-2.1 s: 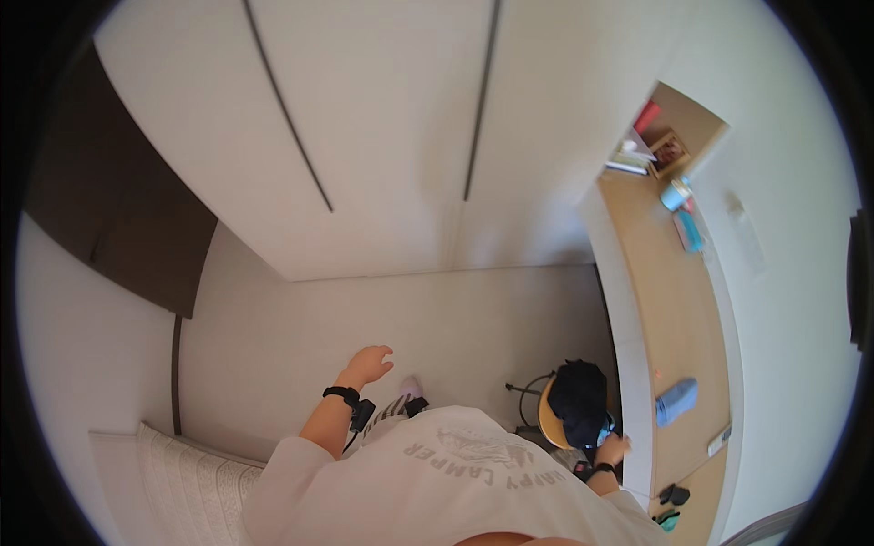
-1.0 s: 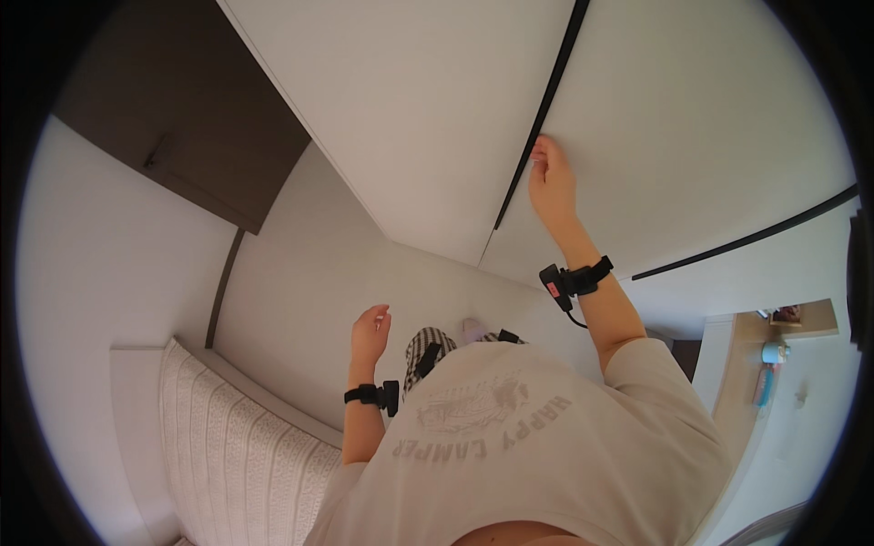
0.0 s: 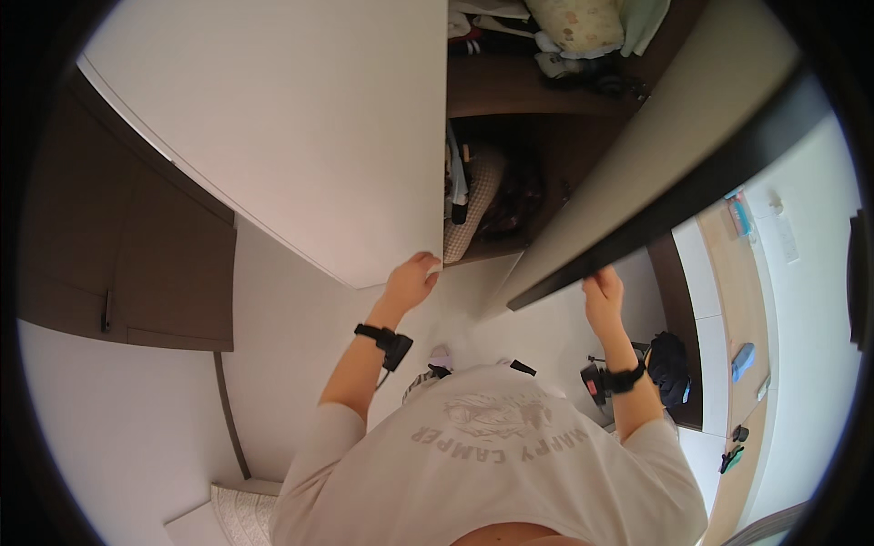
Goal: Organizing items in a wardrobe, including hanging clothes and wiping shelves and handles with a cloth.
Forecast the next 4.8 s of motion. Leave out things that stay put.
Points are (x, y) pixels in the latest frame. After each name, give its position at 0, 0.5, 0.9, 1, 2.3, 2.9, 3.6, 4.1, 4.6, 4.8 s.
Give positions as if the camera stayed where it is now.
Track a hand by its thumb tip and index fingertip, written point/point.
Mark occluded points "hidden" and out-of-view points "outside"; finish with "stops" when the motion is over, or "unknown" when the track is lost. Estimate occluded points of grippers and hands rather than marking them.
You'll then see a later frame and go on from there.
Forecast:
white wardrobe door with long black handle: (655, 157) (705, 172) (688, 192) (685, 194) (742, 164) stops
plain white wardrobe door: (307, 123) (263, 99) (251, 103) (246, 105) (118, 301) stops
cream bolster pillow with cartoon print: (574, 22) (574, 22) hidden hidden outside outside outside (578, 48) (575, 61) (598, 99)
left hand: (434, 272)/(438, 259) (418, 177)/(418, 163) (401, 185)/(400, 172) (402, 209)/(400, 198) (355, 412)/(346, 409) (385, 289)/(380, 278) (398, 168)/(376, 135) (322, 33)/(377, 16) outside outside
right hand: (588, 277)/(584, 267) (679, 306)/(683, 308) (695, 286)/(695, 288) (695, 288)/(695, 288) (554, 25)/(574, 8) outside unknown

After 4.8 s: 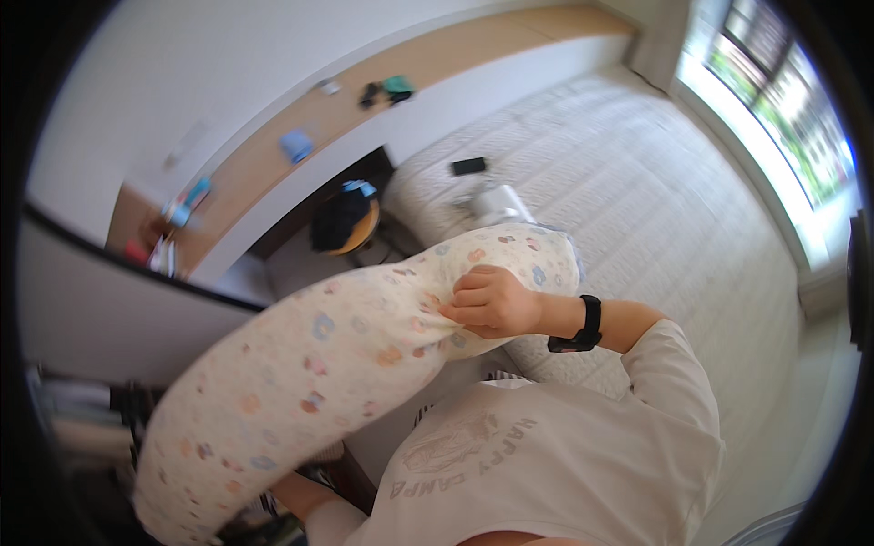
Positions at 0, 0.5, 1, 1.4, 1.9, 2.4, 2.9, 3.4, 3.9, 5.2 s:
cream bolster pillow with cartoon print: (341, 348) (468, 286) (526, 279) (576, 279) (757, 315) (824, 353) stops
left hand: (214, 441)/(222, 423) (321, 305)/(334, 308) unknown
right hand: (464, 320)/(451, 311) (573, 367)/(579, 364) (573, 406)/(576, 411) (556, 451)/(558, 452) (685, 445)/(666, 452) (577, 368)/(581, 365) (547, 325)/(547, 321) (496, 297)/(491, 295) (452, 287)/(448, 288) (370, 302)/(367, 300)

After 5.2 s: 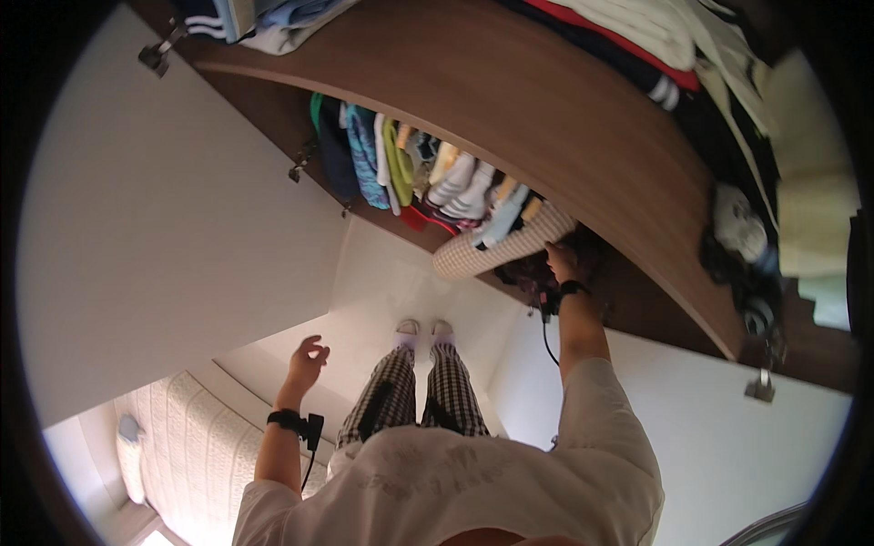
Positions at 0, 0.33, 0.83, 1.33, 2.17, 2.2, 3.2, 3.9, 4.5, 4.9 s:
plain white wardrobe door: (164, 232) (164, 232) (164, 232) (164, 232) (164, 232) (164, 232) (202, 27) outside outside outside
beige checked bolster pillow: (512, 243) (508, 257) (513, 268) (490, 265) (530, 258) (534, 257) (462, 327) (446, 359) (489, 355) (475, 356)
left hand: (330, 349)/(323, 338) (347, 416)/(335, 406) (328, 441)/(316, 432) (312, 414)/(303, 405) (282, 411)/(256, 402) (277, 404)/(251, 397) (224, 148)/(221, 157) (411, 109)/(377, 89) (509, 230)/(506, 233) (523, 327)/(491, 359)
right hand: (551, 241)/(553, 241) (559, 217)/(560, 202) (557, 225)/(560, 215) (551, 219)/(562, 217) (566, 222)/(560, 232) (571, 225)/(564, 236) (449, 328)/(436, 343) (454, 358)/(436, 365) (467, 347)/(451, 356) (434, 304)/(421, 311)

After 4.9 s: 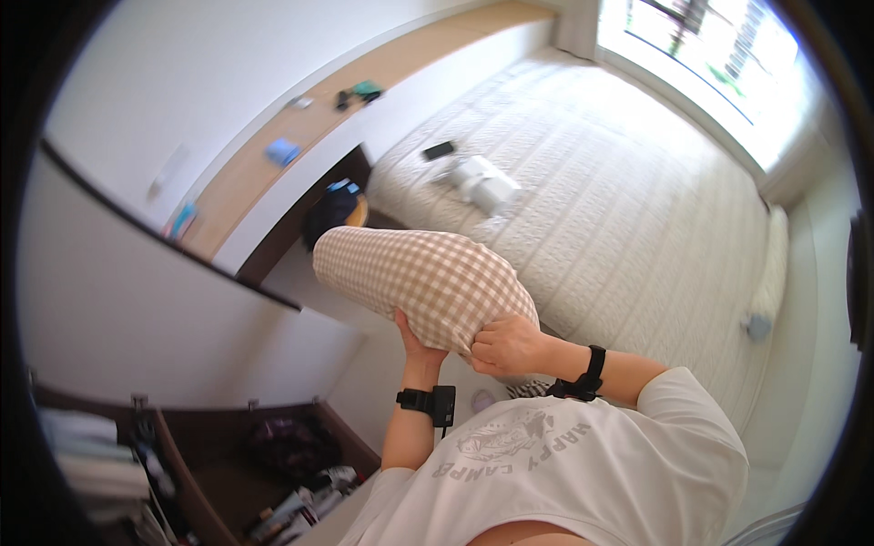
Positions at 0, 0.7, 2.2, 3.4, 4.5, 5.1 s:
cream bolster pillow with cartoon print: (770, 273) (770, 273) (770, 273) (690, 183) (685, 196) (685, 196)
beige checked bolster pillow: (437, 284) (552, 306) (697, 210) (703, 170) stops
left hand: (391, 303)/(426, 279) (504, 277)/(537, 271) (720, 135)/(709, 122) (587, 463)/(570, 462) (598, 477)/(582, 480) (587, 520)/(577, 522)
right hand: (477, 354)/(491, 350) (616, 420)/(657, 382) (742, 304)/(742, 302) (656, 238)/(652, 230) (686, 302)/(682, 287) (651, 358)/(650, 357)

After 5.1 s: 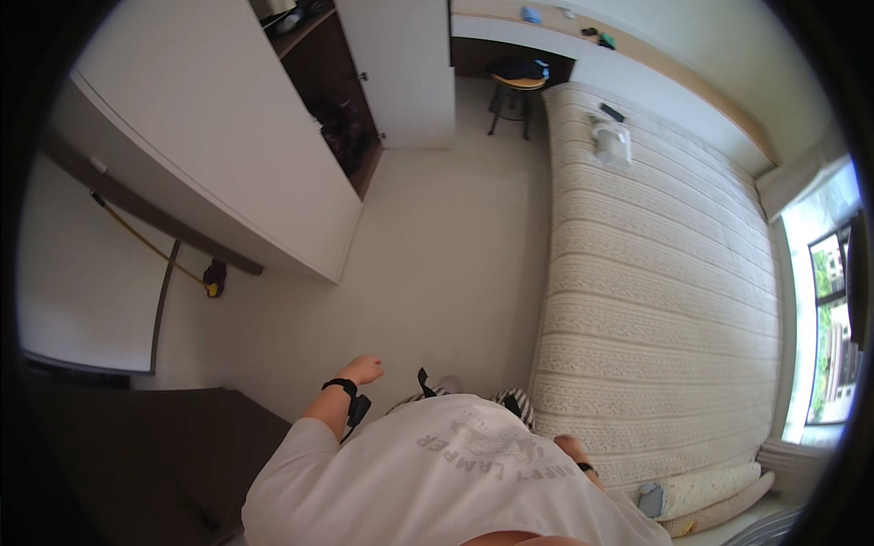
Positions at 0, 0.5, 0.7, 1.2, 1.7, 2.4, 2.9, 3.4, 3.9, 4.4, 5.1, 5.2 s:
plain white wardrobe door: (218, 130) (218, 130) (218, 130) (204, 99) (165, 129) (199, 65) (202, 43) stops
folded white T-shirt with dark collar: hidden hidden hidden hidden (210, 52) (210, 52) (210, 52) (197, 75) (202, 70) (201, 80) (219, 62) (220, 65)
left hand: (387, 366)/(384, 359) (366, 358)/(361, 350) (355, 304)/(349, 300) (337, 176)/(333, 171) (322, 184)/(311, 184) (418, 241)/(398, 245) (410, 315)/(409, 325) (413, 337)/(416, 340) (395, 308)/(393, 324) (339, 210)/(329, 217) (265, 113)/(251, 111) (245, 100)/(229, 102)
right hand: (556, 446)/(557, 445) (583, 356)/(583, 355) (544, 252)/(546, 254) (469, 161)/(467, 163) (482, 141)/(478, 143) (384, 123)/(379, 126) (249, 58)/(244, 62) (221, 68)/(214, 63) (224, 68)/(224, 66) (234, 55)/(240, 52) (250, 31)/(253, 30) (259, 38)/(261, 35)

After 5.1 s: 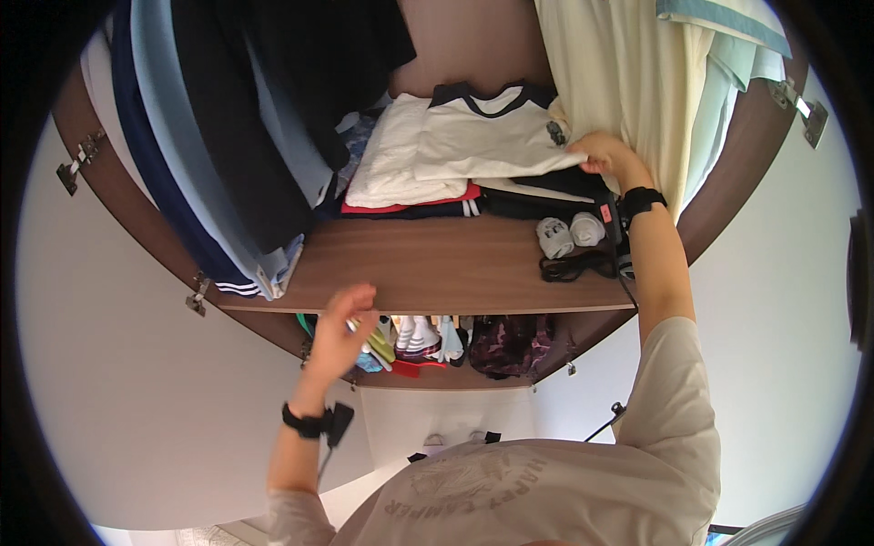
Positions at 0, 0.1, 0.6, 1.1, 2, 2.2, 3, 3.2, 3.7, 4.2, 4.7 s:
folded white T-shirt with dark collar: (494, 134) (495, 137) (500, 148) (510, 151) (568, 165) (540, 162) (536, 162) (538, 139) (512, 131) (464, 144) hidden
left hand: (375, 313)/(372, 289) (387, 265)/(382, 238) (431, 131)/(433, 136) (470, 110)/(474, 108) (530, 137)/(528, 136) (506, 118)/(511, 122) (505, 129)/(476, 119) (495, 136)/(479, 116) (501, 178)/(501, 155) (427, 314)/(433, 289) (379, 401)/(383, 394)
right hand: (565, 141)/(572, 143) (565, 162)/(574, 161) (562, 136)/(562, 139) (559, 111)/(558, 118) (616, 111)/(614, 114) (583, 115)/(589, 123) (589, 143)/(600, 156) (592, 140)/(601, 145) (567, 143)/(576, 132) (492, 216)/(492, 193) (458, 349)/(455, 343)

